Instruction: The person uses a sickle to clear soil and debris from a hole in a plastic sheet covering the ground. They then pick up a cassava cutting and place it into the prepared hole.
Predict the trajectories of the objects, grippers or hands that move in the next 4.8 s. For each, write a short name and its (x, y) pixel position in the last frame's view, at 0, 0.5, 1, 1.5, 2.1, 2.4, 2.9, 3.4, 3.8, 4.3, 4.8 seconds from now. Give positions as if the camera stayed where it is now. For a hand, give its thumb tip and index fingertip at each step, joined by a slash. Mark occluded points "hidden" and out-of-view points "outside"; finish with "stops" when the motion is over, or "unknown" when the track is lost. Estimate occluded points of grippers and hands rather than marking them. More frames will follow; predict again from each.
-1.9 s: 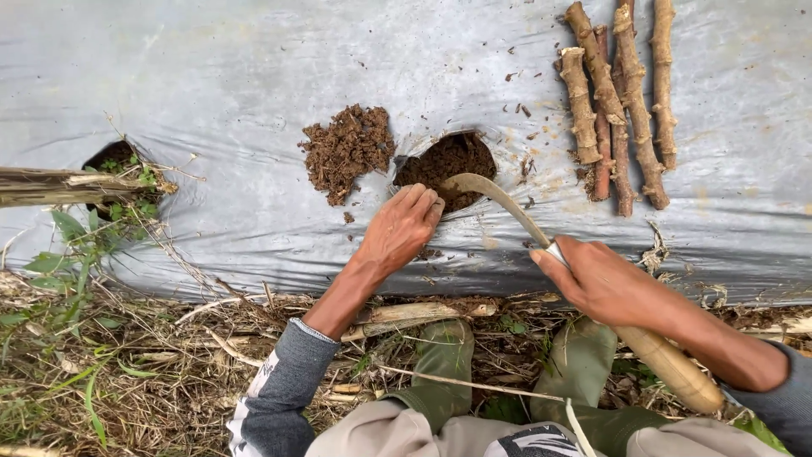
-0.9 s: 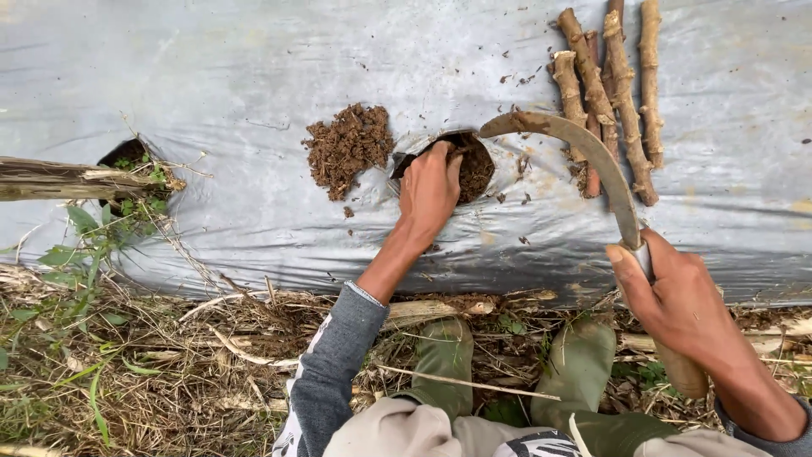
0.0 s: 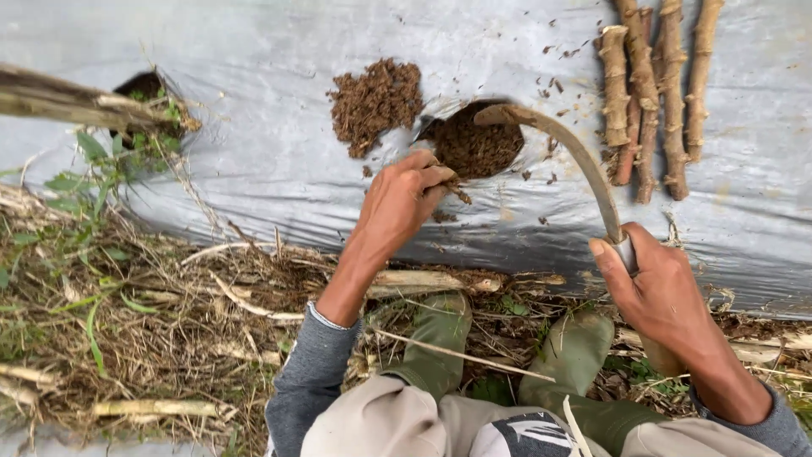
sickle with wooden handle: (613, 228) (526, 217) (581, 211) (583, 195) (589, 196) (572, 169) (597, 197) (581, 180) (573, 186) (589, 194) (593, 198)
small piece of brown root debris: (454, 188) (364, 274) hidden hidden hidden hidden hidden hidden hidden hidden hidden
left hand: (444, 193)/(449, 172) (359, 275)/(357, 306) (375, 258)/(389, 253) (463, 215)/(447, 165) (450, 214)/(439, 172) (451, 215)/(441, 175) (450, 215)/(440, 177) (448, 213)/(439, 176) stops
right hand: (597, 253)/(611, 259) (515, 242)/(537, 249) (567, 237)/(604, 249) (579, 214)/(588, 225) (595, 223)/(631, 203) (580, 194)/(617, 172) (600, 220)/(634, 208) (596, 199)/(627, 182) (571, 210)/(613, 183) (584, 215)/(620, 208) (581, 216)/(624, 200)

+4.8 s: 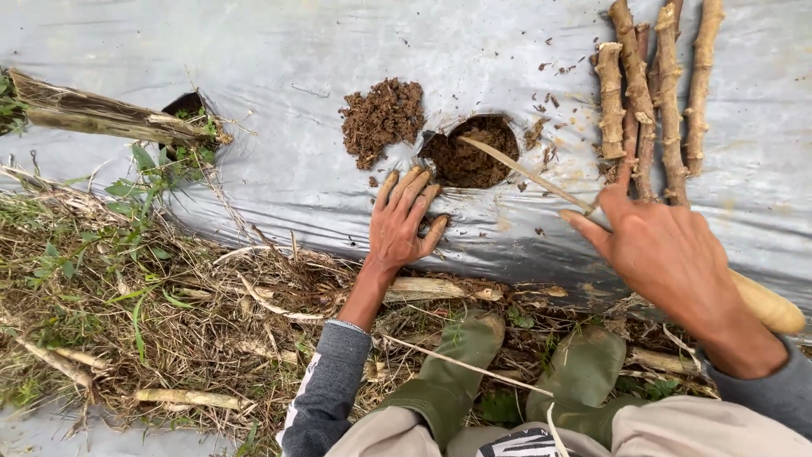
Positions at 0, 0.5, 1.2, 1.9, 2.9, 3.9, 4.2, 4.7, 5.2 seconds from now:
sickle with wooden handle: (585, 207) (532, 197) (528, 214) (564, 193) (583, 216) (607, 210) (601, 210) (569, 181) (565, 182)
left hand: (446, 218)/(439, 184) (444, 218)/(438, 186) (446, 219)/(438, 189) (441, 216)/(437, 187) (445, 217)/(439, 188) (502, 174)/(500, 146) (486, 187)/(499, 154) (493, 163)/(484, 154) (397, 123)/(400, 87)
right hand: (572, 224)/(617, 209) (527, 214)/(561, 213) (529, 225)/(553, 218) (558, 209)/(601, 203) (578, 230)/(611, 227) (588, 217)/(583, 257) (581, 219)/(578, 255) (568, 202)/(571, 186) (565, 206)/(575, 189)

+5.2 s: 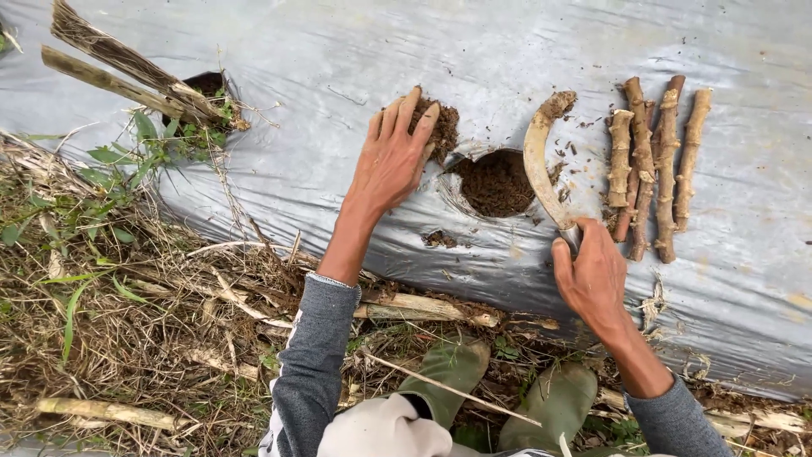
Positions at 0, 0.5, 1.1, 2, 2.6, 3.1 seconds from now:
sickle with wooden handle: (565, 222) (563, 225) (584, 251) (594, 258) (572, 270) (724, 268)
left hand: (428, 141)/(436, 109) (435, 148)/(438, 144) (432, 166)/(444, 157) (466, 223)/(462, 219) (490, 219)/(490, 217) (561, 254)/(576, 241)
right hand: (562, 243)/(572, 229) (562, 245)/(573, 231) (581, 269)/(589, 254) (580, 273)/(611, 282) (561, 285)/(580, 290) (712, 279)/(716, 283)

